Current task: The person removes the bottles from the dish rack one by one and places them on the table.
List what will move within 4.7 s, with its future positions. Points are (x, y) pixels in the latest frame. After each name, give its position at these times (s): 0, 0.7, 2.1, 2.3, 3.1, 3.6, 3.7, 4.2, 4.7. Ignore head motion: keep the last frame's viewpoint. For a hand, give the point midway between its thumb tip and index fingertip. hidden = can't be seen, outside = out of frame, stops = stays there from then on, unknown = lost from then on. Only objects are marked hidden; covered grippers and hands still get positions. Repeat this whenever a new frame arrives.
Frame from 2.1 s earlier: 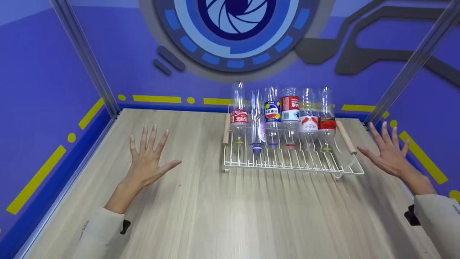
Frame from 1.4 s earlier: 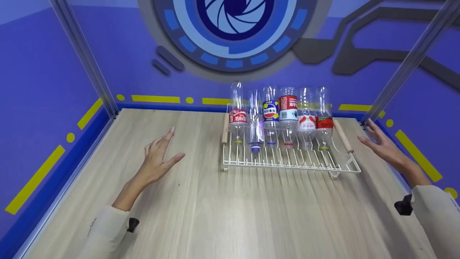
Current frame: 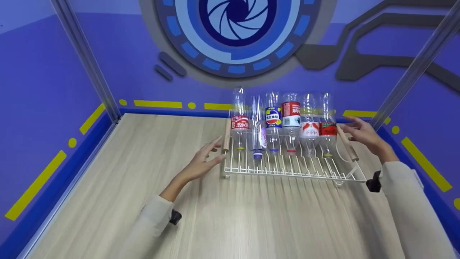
clear bottle with red and green label and yellow neck ring: (328, 128) (328, 127) (330, 116) (330, 113) (324, 118) (306, 123) (302, 127) (292, 143) (284, 150)
left hand: (226, 149) (232, 148) (231, 148) (231, 148) (231, 148) (231, 148) (231, 148) (231, 147) (244, 146)
right hand: (343, 124) (332, 126) (331, 119) (333, 116) (330, 117) (313, 125) (309, 129) (299, 144) (291, 152)

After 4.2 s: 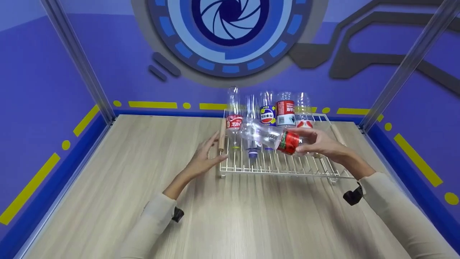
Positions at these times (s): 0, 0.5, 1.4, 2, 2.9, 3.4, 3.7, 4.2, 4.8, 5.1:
clear bottle with red and green label and yellow neck ring: (286, 142) (278, 148) (269, 164) (252, 156) (238, 131) (216, 114) (206, 115) (205, 126) (205, 122) (205, 122)
left hand: (226, 146) (238, 145) (246, 170) (232, 164) (220, 149) (209, 136) stops
right hand: (293, 142) (285, 151) (282, 164) (318, 136) (339, 140) stops

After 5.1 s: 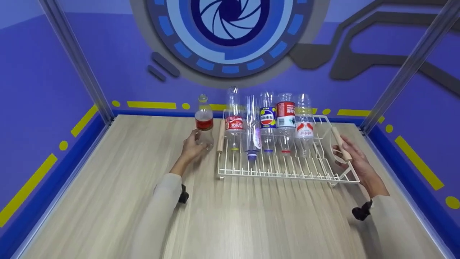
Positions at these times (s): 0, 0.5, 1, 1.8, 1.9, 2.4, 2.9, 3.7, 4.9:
clear bottle with white and red label: (304, 127) (304, 127) (304, 127) (304, 127) (304, 127) (304, 127) (304, 127) (306, 127) (308, 109)
left hand: (206, 139) (206, 150) (227, 152) stops
right hand: (343, 144) (343, 143) (343, 143) (342, 143) (346, 140) (333, 120) (311, 129) (307, 135) (316, 120)

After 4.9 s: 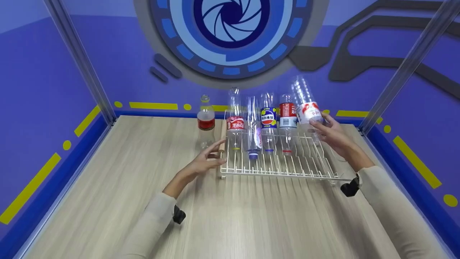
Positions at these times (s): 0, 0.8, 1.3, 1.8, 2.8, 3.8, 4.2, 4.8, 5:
clear bottle with white and red label: (308, 109) (285, 131) (276, 140) (271, 149) (267, 152) (226, 115) (204, 108) (183, 110) (182, 114)
left hand: (228, 152) (228, 152) (228, 148) (239, 149) (245, 156) (210, 136) (197, 133) (188, 132) (187, 134)
right hand: (315, 120) (301, 135) (293, 142) (288, 150) (287, 150) (334, 134) (340, 140) (341, 144) (341, 144)

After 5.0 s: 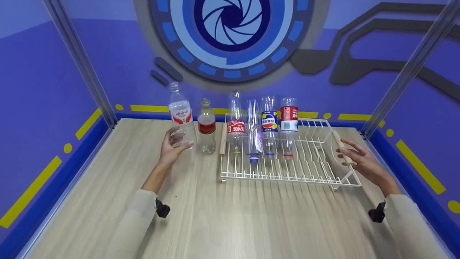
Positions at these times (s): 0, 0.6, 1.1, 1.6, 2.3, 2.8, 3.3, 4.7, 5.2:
clear bottle with white and red label: (182, 118) (183, 129) (183, 128) (187, 127) stops
left hand: (187, 137) (186, 145) (187, 145) (189, 144) (187, 145) (204, 156) (228, 156) stops
right hand: (343, 148) (343, 148) (345, 148) (344, 147) (345, 147) (344, 148) (344, 148) (302, 135) (296, 136)

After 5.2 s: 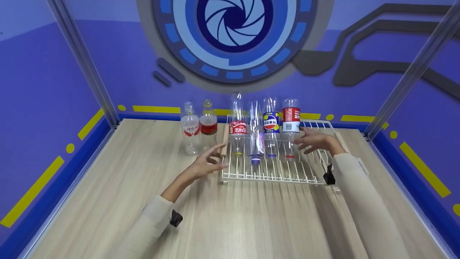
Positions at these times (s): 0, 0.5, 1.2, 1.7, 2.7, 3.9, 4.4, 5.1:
Nongfu Spring bottle with red neck ring: (290, 127) (291, 127) (296, 122) (305, 119) (287, 119) (260, 157) (263, 159) (234, 146)
left hand: (228, 157) (228, 157) (229, 157) (229, 156) (229, 157) (238, 159) (242, 164) (216, 155)
right hand: (298, 137) (297, 138) (308, 132) (321, 125) (305, 127) (285, 156) (288, 158) (325, 144)

